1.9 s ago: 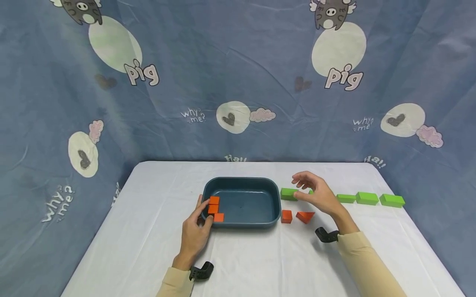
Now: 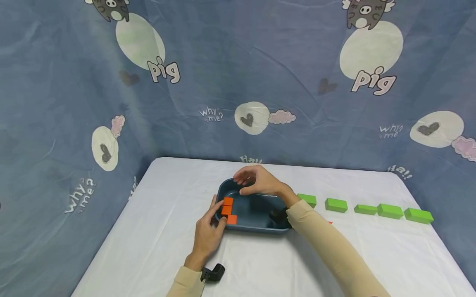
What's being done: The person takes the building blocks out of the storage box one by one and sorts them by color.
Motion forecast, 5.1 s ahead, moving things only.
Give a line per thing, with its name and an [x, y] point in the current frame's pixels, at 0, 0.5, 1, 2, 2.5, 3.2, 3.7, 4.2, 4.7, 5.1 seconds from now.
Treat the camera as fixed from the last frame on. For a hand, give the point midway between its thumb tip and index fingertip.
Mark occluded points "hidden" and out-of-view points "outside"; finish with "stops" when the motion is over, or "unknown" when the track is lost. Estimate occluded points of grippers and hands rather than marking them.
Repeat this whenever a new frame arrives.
orange cube block: [228, 201] [228, 201] [229, 201] [234, 201] [240, 197] [278, 184] [318, 191] [345, 205] [351, 218] [352, 227]
right hand: [230, 185] [222, 196] [222, 202] [227, 204] [232, 199] [269, 185] [308, 193] [333, 206] [340, 218] [341, 226]

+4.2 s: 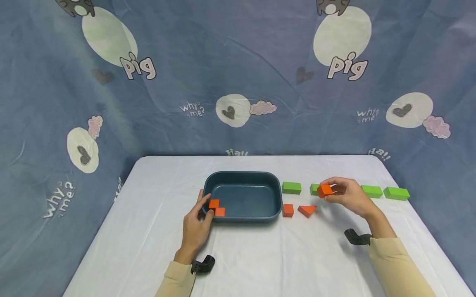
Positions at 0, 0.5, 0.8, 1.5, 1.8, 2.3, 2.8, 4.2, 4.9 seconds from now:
orange cube block: [325, 191] [332, 202] [334, 211] [334, 214] stops
right hand: [314, 192] [322, 204] [323, 211] [323, 213] [325, 208] [317, 192] [288, 181] [222, 180] [208, 197]

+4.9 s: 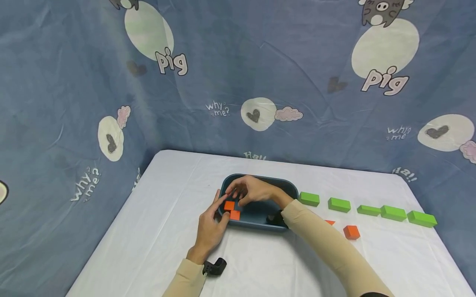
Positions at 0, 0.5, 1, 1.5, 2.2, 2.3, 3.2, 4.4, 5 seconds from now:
orange cube block: [229, 205] [231, 206] [238, 207] [237, 200] [264, 181] [271, 180] [336, 188] [380, 228] [379, 231]
right hand: [226, 198] [226, 205] [231, 210] [231, 203] [255, 183] [263, 182] [325, 190] [367, 226] [366, 230]

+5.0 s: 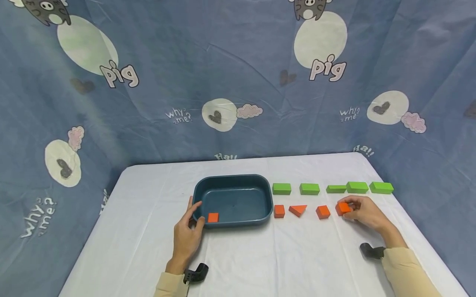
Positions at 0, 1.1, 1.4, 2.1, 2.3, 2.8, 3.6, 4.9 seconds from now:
right hand: [333, 209] [317, 183] [299, 174] [249, 166] [237, 168] [217, 175] [203, 195] [205, 220]

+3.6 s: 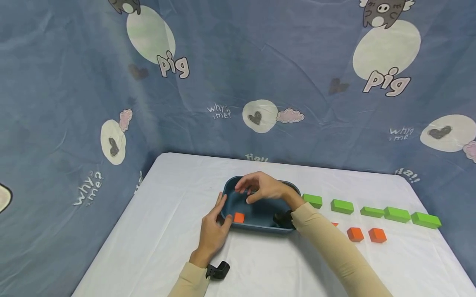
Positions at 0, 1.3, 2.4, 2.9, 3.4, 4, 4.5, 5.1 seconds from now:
orange cube block: [239, 218] [241, 217] [242, 205] [253, 197] [271, 193] [300, 191] [330, 192] [369, 203]
right hand: [235, 194] [234, 219] [235, 206] [246, 198] [265, 193] [294, 191] [322, 193] [362, 204]

